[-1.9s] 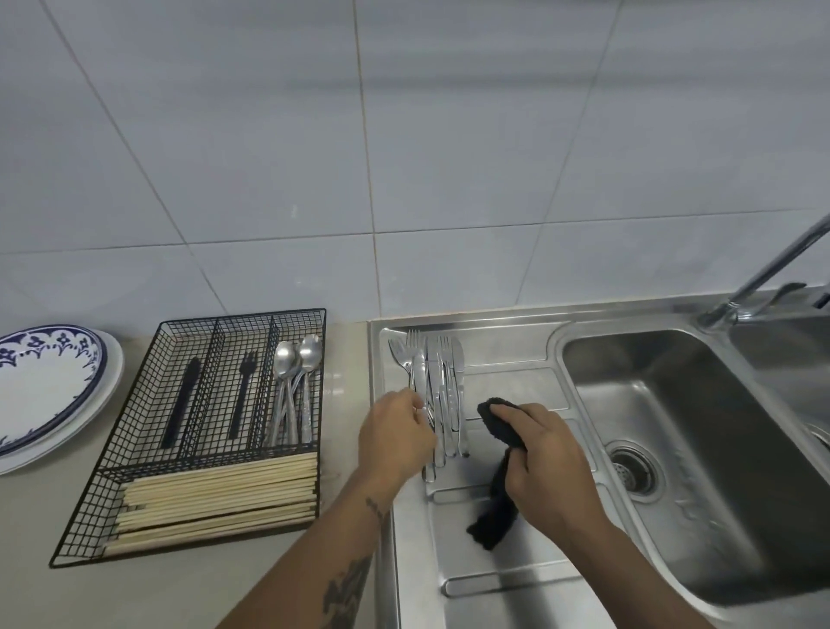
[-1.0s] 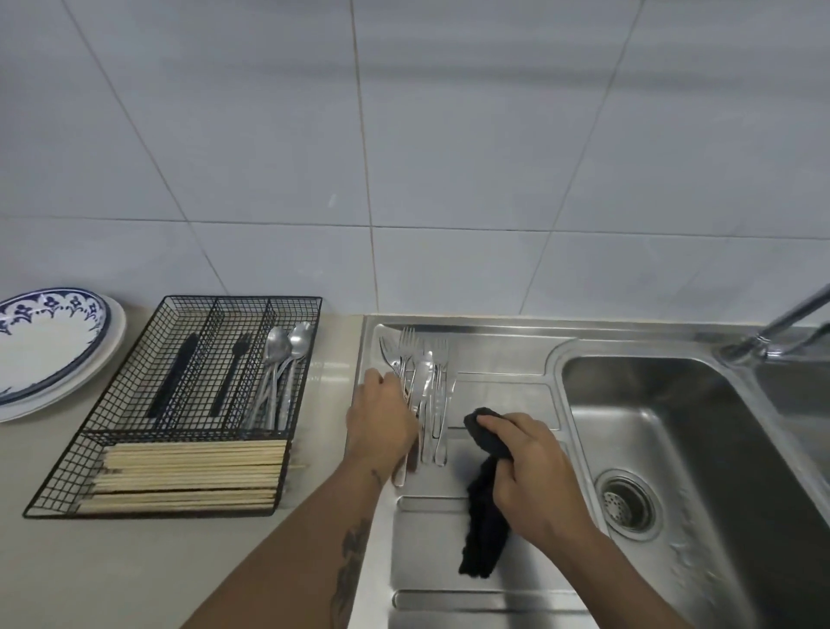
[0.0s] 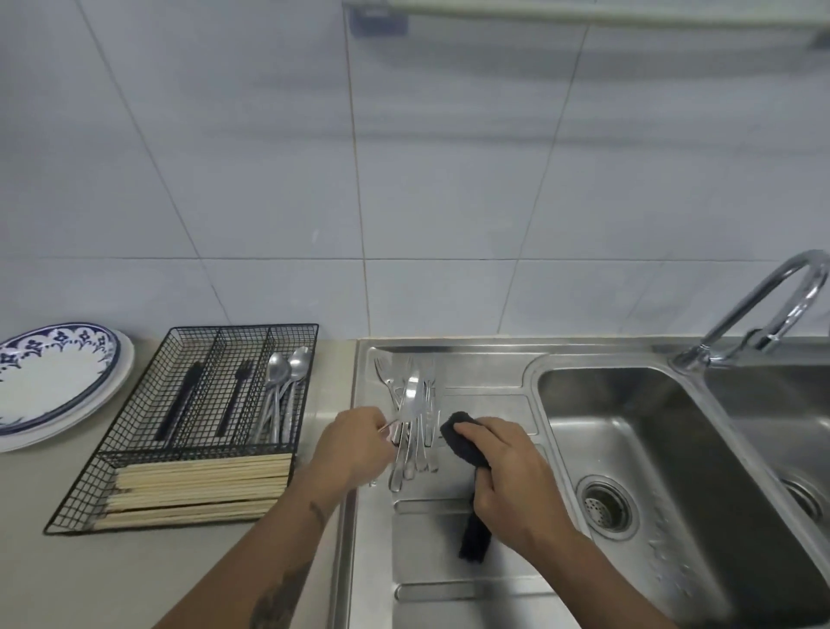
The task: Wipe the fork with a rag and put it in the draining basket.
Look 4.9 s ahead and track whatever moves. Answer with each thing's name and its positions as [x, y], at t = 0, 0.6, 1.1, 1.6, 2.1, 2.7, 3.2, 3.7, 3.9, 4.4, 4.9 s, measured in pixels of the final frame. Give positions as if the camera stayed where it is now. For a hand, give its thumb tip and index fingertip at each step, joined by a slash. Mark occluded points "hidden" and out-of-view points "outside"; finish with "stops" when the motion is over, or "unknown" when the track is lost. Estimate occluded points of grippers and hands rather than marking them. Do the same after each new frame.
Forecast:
black rag: [473, 482] [450, 463] [443, 541] [469, 550] [439, 552] [484, 557] [459, 550] [443, 485] [425, 493] [410, 490] [425, 489]
silver fork: [393, 423] [410, 470] [403, 507] [387, 517] [377, 469] [421, 498] [403, 469] [338, 468] [293, 439] [224, 393] [228, 403]
left hand: [383, 430]/[389, 432] [410, 468]/[407, 480] [382, 494]/[398, 529] [381, 520]/[384, 533] [398, 476]/[401, 470] [425, 493]/[422, 494] [391, 463]/[411, 457] [315, 423]/[322, 425] [303, 415]/[303, 422] [223, 393]/[231, 375] [328, 378]/[339, 372]
right hand: [486, 473]/[459, 425] [485, 533]/[450, 451] [470, 546]/[435, 476] [487, 553]/[456, 472] [455, 562]/[426, 476] [497, 548]/[474, 487] [471, 574]/[450, 480] [464, 537]/[438, 460] [442, 501]/[421, 435] [433, 467]/[402, 421] [453, 466]/[427, 419]

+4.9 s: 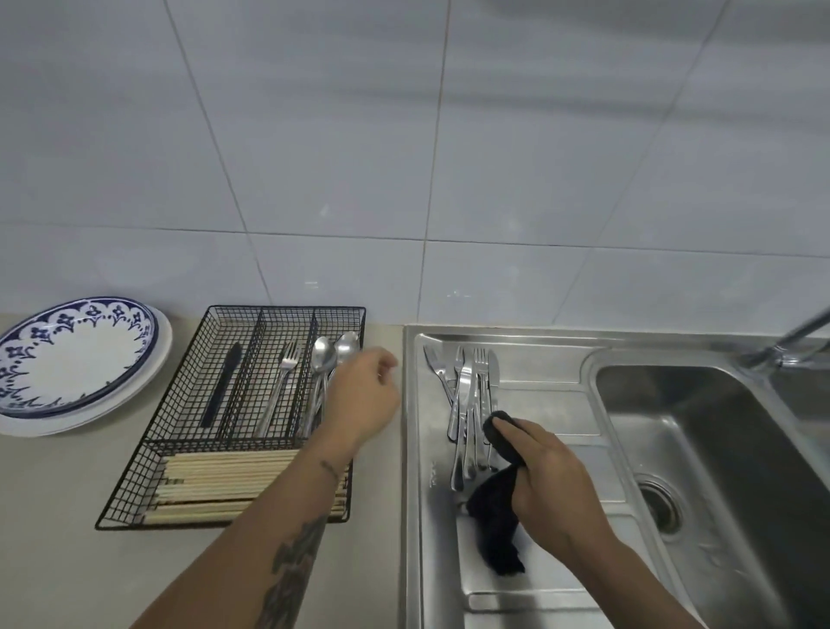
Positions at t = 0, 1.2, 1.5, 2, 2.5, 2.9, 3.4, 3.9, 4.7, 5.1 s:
black rag: [497, 495] [530, 494] [523, 486] [631, 569] [559, 524] [613, 591] [571, 542] [580, 592] [539, 539] [508, 506]
silver fork: hidden [444, 392] [493, 457] [519, 482] [522, 512] [479, 549] [507, 497] [527, 500] [474, 459] [401, 429]
left hand: [385, 370]/[396, 363] [431, 399]/[453, 392] [478, 452]/[505, 467] [511, 490]/[530, 496] [517, 515]/[530, 532] [496, 531]/[513, 542] [503, 507]/[505, 501] [531, 506]/[534, 504] [468, 457]/[474, 461] [383, 422]/[390, 429]
right hand: [527, 472]/[497, 419] [561, 472]/[534, 413] [533, 509]/[517, 452] [652, 562]/[636, 484] [604, 595]/[557, 508] [633, 609]/[600, 515] [601, 607]/[581, 506] [615, 563]/[576, 500] [555, 575]/[546, 482] [523, 520]/[510, 443]

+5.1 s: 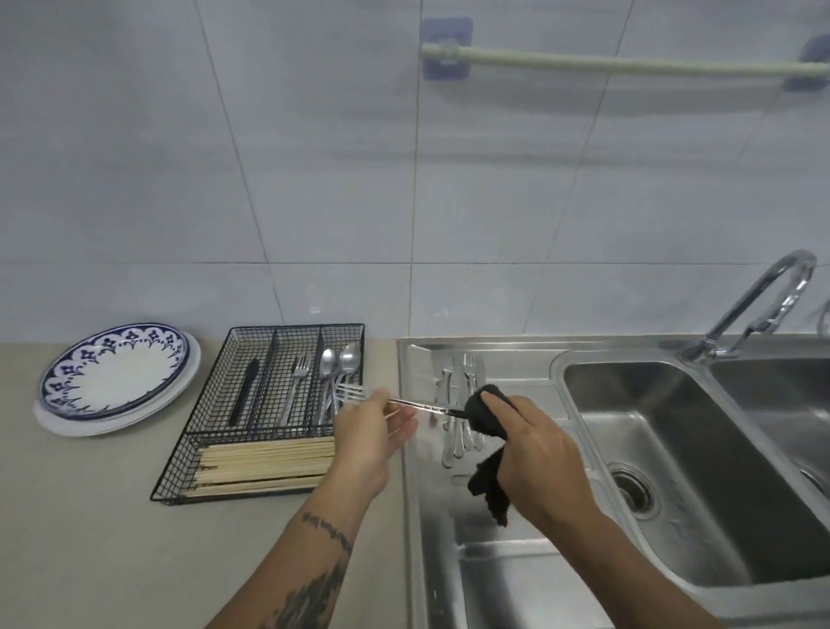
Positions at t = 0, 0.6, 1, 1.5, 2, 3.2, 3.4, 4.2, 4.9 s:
black rag: [488, 454] [481, 443] [489, 442] [503, 445] [503, 437] [557, 405] [604, 461] [584, 478] [532, 434]
silver fork: [402, 403] [296, 383] [304, 388] stops
silver fork: hidden hidden [442, 384] [442, 389] [433, 381] [532, 402] [525, 411] [515, 428] [469, 409]
left hand: [387, 397]/[393, 401] [306, 358]/[308, 367] [371, 360]/[378, 352] [452, 401]/[446, 382] [424, 393]/[419, 381] [531, 389]/[533, 393] [511, 401]/[520, 404] [504, 430]/[508, 447] [487, 411]/[489, 404]
right hand: [501, 465]/[486, 405] [505, 434]/[480, 400] [513, 431]/[489, 393] [526, 440]/[505, 401] [521, 434]/[503, 391] [594, 456]/[567, 391] [636, 463]/[612, 397] [616, 467]/[592, 400] [554, 472]/[531, 405]

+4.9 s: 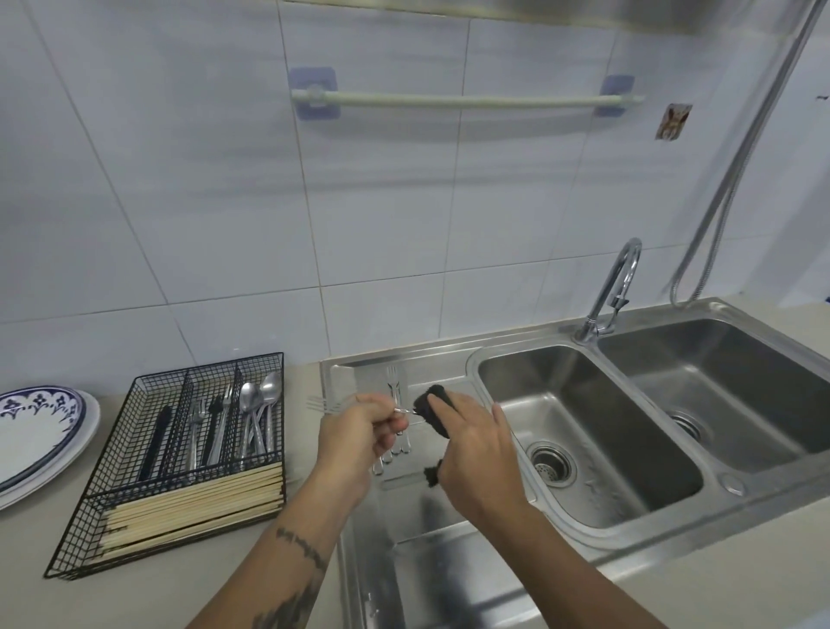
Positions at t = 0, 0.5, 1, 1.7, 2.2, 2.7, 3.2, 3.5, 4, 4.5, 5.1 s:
black rag: [433, 421] [408, 400] [406, 432] [377, 442] [429, 432] [440, 435] [439, 437] [444, 438] [429, 394] [482, 458] [437, 455]
silver fork: [373, 410] [373, 398] [347, 398] [216, 431] stops
silver fork: [391, 392] [391, 392] [391, 392] [391, 392] [391, 392] [391, 392] [398, 387] [400, 366] [411, 383] [426, 411] [402, 428]
left hand: [390, 409]/[391, 402] [388, 391]/[392, 394] [326, 387]/[337, 394] [218, 405]/[215, 403] [348, 395]/[357, 390] [398, 403]/[394, 391] [401, 396]/[392, 393] [398, 387]/[402, 387] [402, 394]/[409, 403] [402, 412]/[413, 416] [397, 419]/[408, 434]
right hand: [455, 452]/[429, 396] [434, 438]/[408, 387] [415, 438]/[393, 390] [396, 414]/[363, 388] [448, 408]/[423, 377] [460, 419]/[438, 388] [456, 419]/[433, 390] [464, 421]/[441, 389] [446, 425]/[425, 384] [504, 444]/[477, 392] [457, 463]/[425, 411]

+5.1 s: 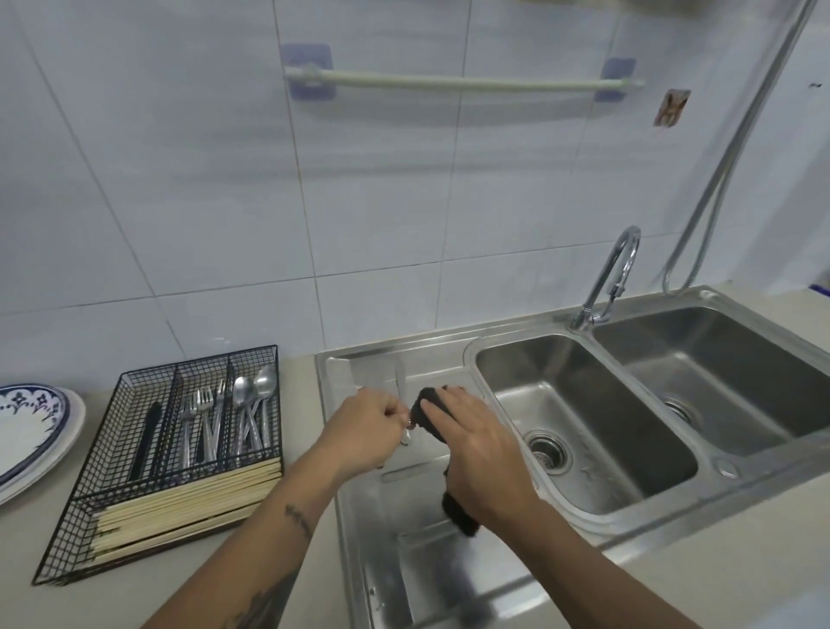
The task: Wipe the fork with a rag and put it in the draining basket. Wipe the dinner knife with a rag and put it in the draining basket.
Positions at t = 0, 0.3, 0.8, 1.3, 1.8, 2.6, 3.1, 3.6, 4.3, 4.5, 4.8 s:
black rag: [441, 447] [472, 435] [429, 459] [447, 447] [427, 450] [412, 437] [384, 430] [418, 432] [440, 444] [435, 441] [432, 441]
silver fork: [410, 421] [407, 413] [384, 406] [388, 400] [378, 397] [327, 423] [202, 409] [209, 411] [217, 414] stops
silver dinner knife: [372, 416] [372, 416] [372, 416] [372, 416] [372, 416] [372, 416] [372, 416] [372, 416] [372, 415] [367, 409] [362, 400]
left hand: [400, 411]/[412, 427] [394, 420]/[400, 432] [390, 410]/[388, 404] [399, 407]/[398, 399] [382, 389]/[392, 401] [319, 395]/[330, 403] [198, 424]/[214, 409] [241, 399]/[250, 384] [375, 427]/[366, 417] [371, 428]/[358, 411] [357, 424]/[351, 409]
right hand: [461, 454]/[428, 403] [481, 441]/[468, 387] [444, 449]/[419, 402] [465, 440]/[446, 399] [439, 450]/[416, 397] [427, 436]/[399, 385] [396, 421]/[372, 378] [437, 421]/[412, 384] [461, 434]/[435, 399] [452, 430]/[427, 395] [449, 433]/[423, 397]

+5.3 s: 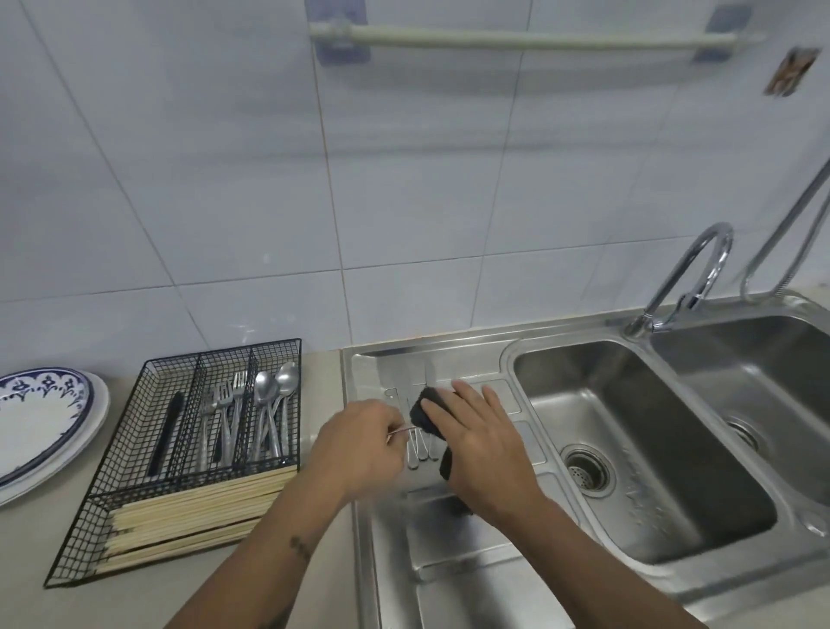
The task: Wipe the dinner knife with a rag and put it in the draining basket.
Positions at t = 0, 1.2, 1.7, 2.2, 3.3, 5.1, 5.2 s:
black rag: [434, 425] [492, 474] [460, 479] [451, 437] [444, 442] [364, 471] [367, 468]
silver dinner knife: [403, 431] [431, 468] [395, 424] [380, 419] [396, 433] [155, 408] [164, 407]
left hand: [405, 425]/[397, 443] [424, 463]/[427, 480] [413, 436]/[416, 434] [390, 411]/[399, 404] [403, 432]/[417, 424] [155, 409]/[167, 403] [163, 414]/[163, 402]
right hand: [458, 462]/[431, 406] [514, 487]/[485, 426] [476, 445]/[446, 397] [465, 465]/[451, 402] [475, 484]/[439, 425] [383, 448]/[349, 411] [384, 446]/[350, 409]

